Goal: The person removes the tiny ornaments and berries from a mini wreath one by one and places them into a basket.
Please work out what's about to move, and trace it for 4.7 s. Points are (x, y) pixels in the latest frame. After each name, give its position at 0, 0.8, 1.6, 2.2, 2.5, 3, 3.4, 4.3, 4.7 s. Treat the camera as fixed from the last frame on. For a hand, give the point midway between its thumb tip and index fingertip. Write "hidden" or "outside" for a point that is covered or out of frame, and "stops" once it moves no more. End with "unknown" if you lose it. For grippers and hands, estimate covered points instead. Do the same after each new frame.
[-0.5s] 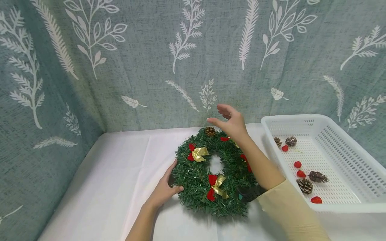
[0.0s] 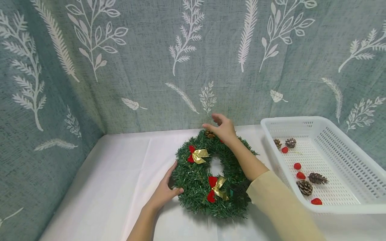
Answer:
brown pine cone: (210, 134) (211, 132) (213, 130) (211, 131) (211, 132) (213, 136) (218, 145) (247, 164) (260, 167)
right hand: (202, 120) (201, 130) (203, 129) (199, 130) (199, 131) (200, 135) (207, 145) (235, 165) (249, 167)

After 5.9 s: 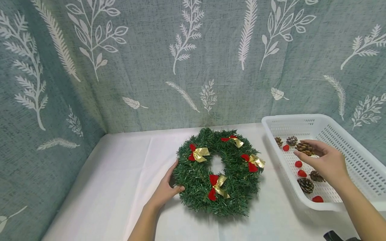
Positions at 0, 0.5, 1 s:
brown pine cone: (305, 149) (309, 145) (294, 173)
right hand: (291, 148) (297, 142) unknown

